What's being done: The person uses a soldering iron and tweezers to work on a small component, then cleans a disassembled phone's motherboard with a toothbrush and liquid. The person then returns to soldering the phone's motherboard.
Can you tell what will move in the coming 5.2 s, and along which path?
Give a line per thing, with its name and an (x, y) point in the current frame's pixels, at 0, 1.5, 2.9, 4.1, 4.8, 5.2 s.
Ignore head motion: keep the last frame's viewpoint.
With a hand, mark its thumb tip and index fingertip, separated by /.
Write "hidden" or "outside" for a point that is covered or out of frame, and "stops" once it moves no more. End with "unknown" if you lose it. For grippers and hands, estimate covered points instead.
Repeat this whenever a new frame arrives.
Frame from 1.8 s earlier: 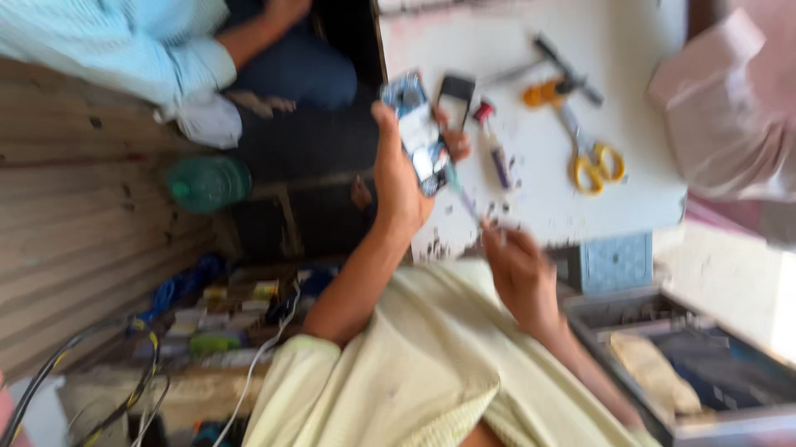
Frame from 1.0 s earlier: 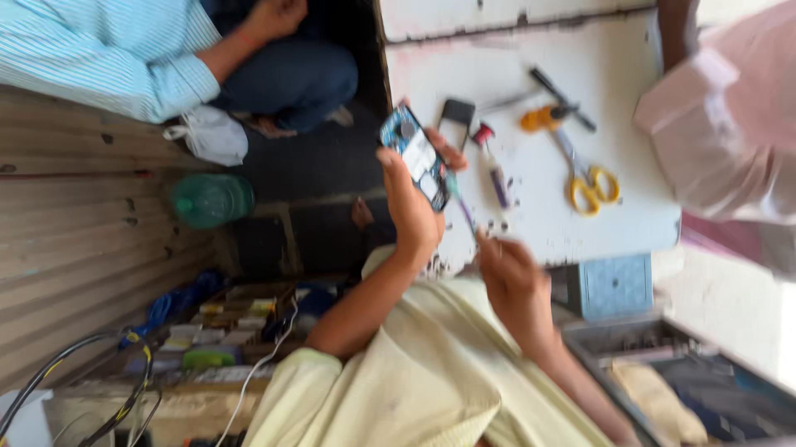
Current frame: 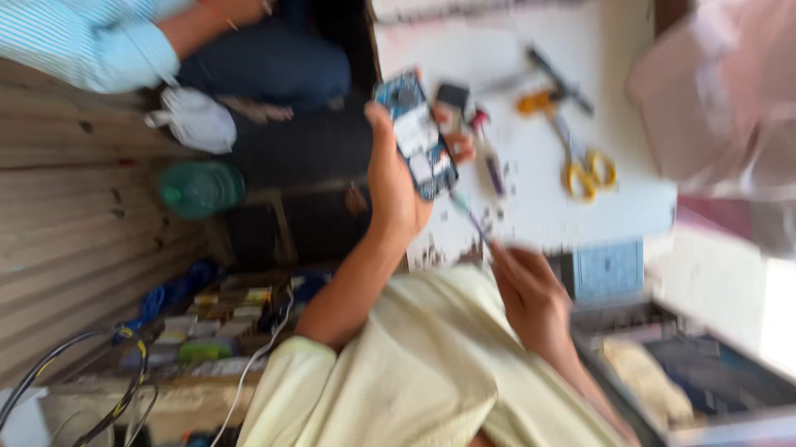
disassembled phone with blue motherboard: (417, 135) (445, 171) (337, 179) (482, 211) (509, 184) (509, 184)
green and purple toothbrush: (480, 231) (542, 175) (542, 175) (547, 137) (568, 176) (568, 176)
flux paste syringe: (494, 171) (494, 171) (494, 171) (532, 157) stops
left hand: (368, 107)/(436, 91) (378, 143)/(461, 114) (263, 161)/(339, 134) (481, 208)/(462, 177) (457, 203)/(442, 174) (359, 198)/(346, 186)
right hand: (498, 264)/(496, 241) (497, 243)/(512, 225) (528, 374)/(539, 387) (525, 175)/(534, 143) (547, 197)/(552, 178) (595, 199)/(596, 187)

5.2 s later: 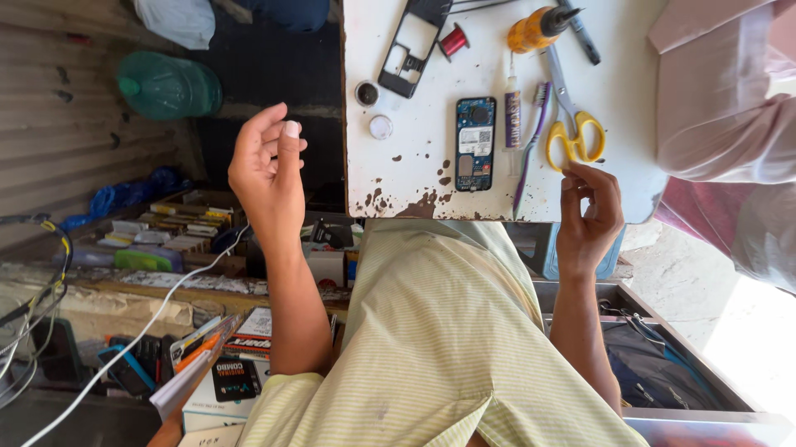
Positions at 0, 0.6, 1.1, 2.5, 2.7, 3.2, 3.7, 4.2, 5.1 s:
black tweezers: (479, 5) outside outside outside outside outside hidden hidden hidden
left hand: (296, 125)/(285, 107) outside (409, 25)/(411, 15) outside unknown
right hand: (569, 180)/(572, 166) (582, 175)/(588, 163) (546, 165)/(547, 152) outside outside outside outside outside outside

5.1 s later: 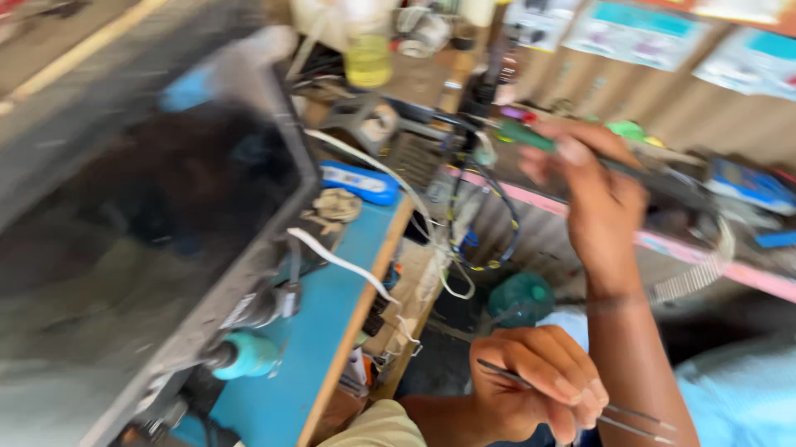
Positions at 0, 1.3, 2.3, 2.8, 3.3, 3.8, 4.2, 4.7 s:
black tweezers with white lettering: (575, 401) outside outside outside outside outside outside outside
green-handled soldering iron: (541, 142) outside outside outside outside outside outside outside
left hand: (568, 435)/(569, 406) outside outside outside outside outside outside outside
right hand: (575, 147)/(553, 139) outside outside outside outside outside outside outside

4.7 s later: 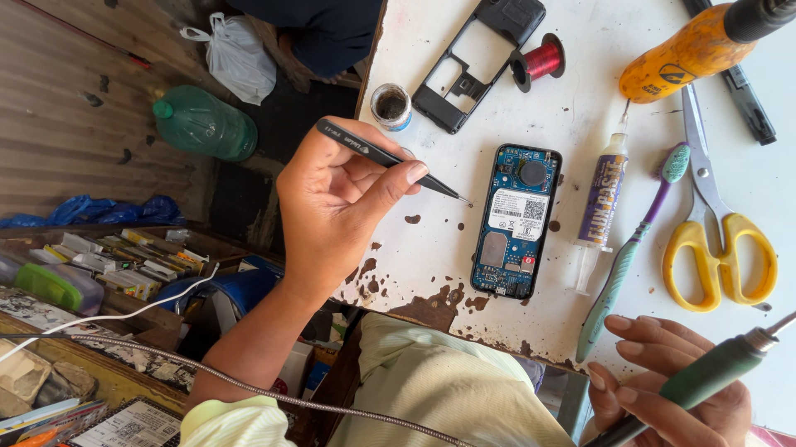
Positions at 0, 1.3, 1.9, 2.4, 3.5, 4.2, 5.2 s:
black tweezers with white lettering: (392, 161) (383, 165) (372, 278) (366, 277) (362, 261) (455, 258) (385, 215)
green-handled soldering iron: (709, 374) (705, 359) (617, 245) (613, 237) (604, 300) (579, 314) (592, 300)
left hand: (414, 173)/(392, 150) (406, 179)/(379, 159) (393, 283)/(346, 269) (394, 283)/(345, 265) (388, 260)/(361, 237) (477, 290)/(481, 265) (406, 237)/(389, 201)
right hand: (592, 361)/(638, 378) (583, 358)/(637, 368) (499, 294)/(547, 303) (502, 287)/(547, 301) (504, 278)/(533, 314) (495, 281)/(512, 322) (505, 268)/(520, 312)

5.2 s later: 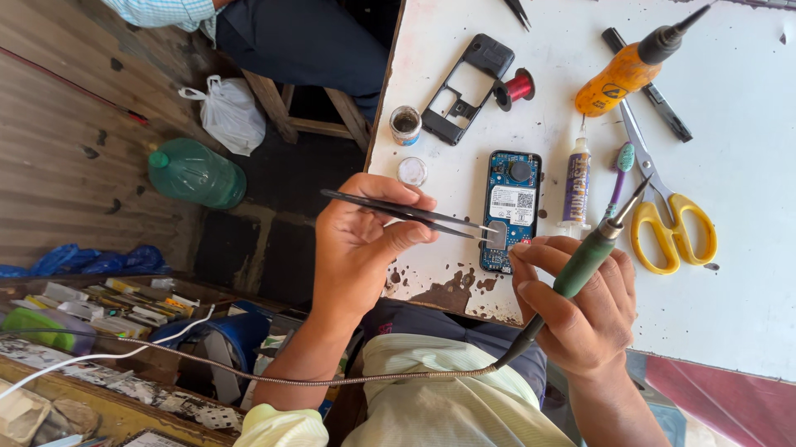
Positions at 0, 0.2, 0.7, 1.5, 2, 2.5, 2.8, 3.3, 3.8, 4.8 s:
flux paste syringe: (576, 187) (576, 187) (576, 187) (576, 187) (576, 187) (576, 187) (576, 187) (576, 187) (576, 187) (600, 312)
black tweezers with white lettering: (408, 212) (414, 222) (437, 266) (439, 261) (433, 258) (410, 232) (410, 233) (407, 236) (403, 232) (396, 220)
green-handled soldering iron: (583, 264) (586, 253) (582, 254) (584, 250) (581, 254) (604, 258) (608, 260) (624, 268) (662, 292) (732, 383)
left hand: (427, 229)/(411, 201) (440, 240)/(421, 211) (487, 284)/(465, 250) (484, 281)/(467, 247) (482, 275)/(459, 245) (443, 248)/(423, 223) (434, 242)/(412, 222) (430, 242)/(409, 224) (429, 239)/(408, 222) (419, 220)/(398, 209)
right hand: (509, 253)/(529, 279) (516, 249)/(533, 271) (519, 254)/(533, 274) (514, 259)/(539, 279) (510, 261)/(538, 283) (519, 265)/(554, 287) (521, 271)/(558, 290) (532, 285)/(572, 301) (557, 300)/(601, 314) (601, 413)/(638, 403)

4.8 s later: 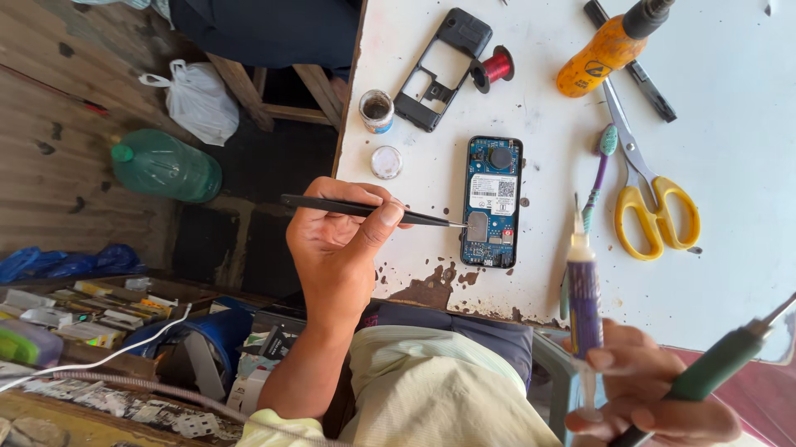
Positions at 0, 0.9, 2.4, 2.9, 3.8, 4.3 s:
flux paste syringe: (583, 302) (529, 326) stops
green-handled soldering iron: (714, 366) (651, 350) stops
right hand: (586, 401)/(622, 390) (550, 415)/(606, 390) (554, 419)/(606, 394) (550, 419)/(602, 392) (557, 409)/(602, 395) (564, 407)/(606, 394)

